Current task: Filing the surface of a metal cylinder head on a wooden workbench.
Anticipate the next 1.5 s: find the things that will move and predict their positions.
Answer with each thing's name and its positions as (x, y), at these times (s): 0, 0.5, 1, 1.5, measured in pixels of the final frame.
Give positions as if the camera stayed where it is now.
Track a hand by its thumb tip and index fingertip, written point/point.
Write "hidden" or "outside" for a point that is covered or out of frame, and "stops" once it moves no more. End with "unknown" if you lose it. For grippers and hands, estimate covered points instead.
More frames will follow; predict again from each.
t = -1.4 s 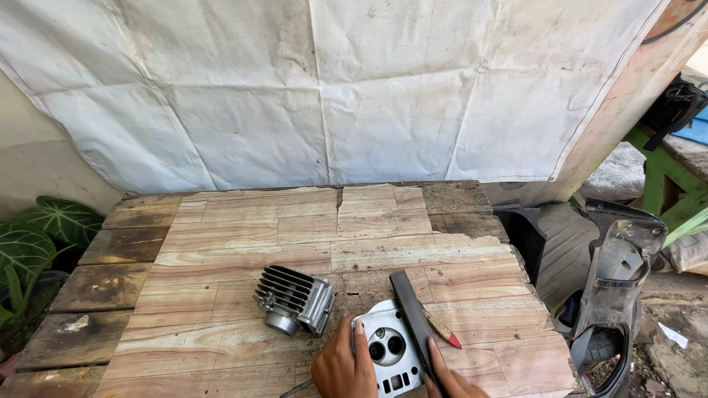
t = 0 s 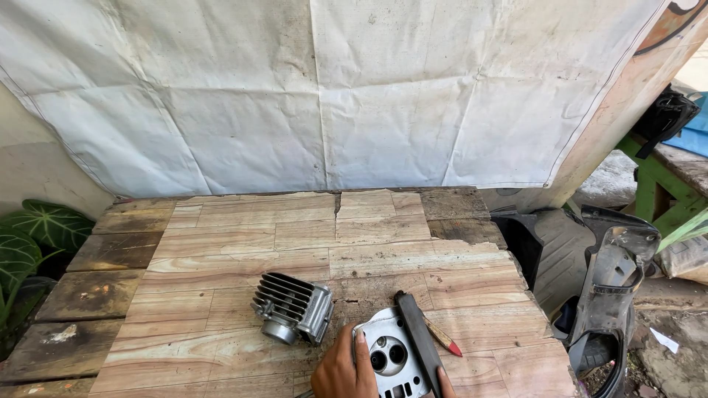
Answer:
long dark flat file: (424, 345) (414, 315) (411, 309) (392, 297)
right hand: (425, 382)/(435, 363) (426, 371)/(430, 333) (424, 367)/(426, 328) (401, 351)/(402, 309)

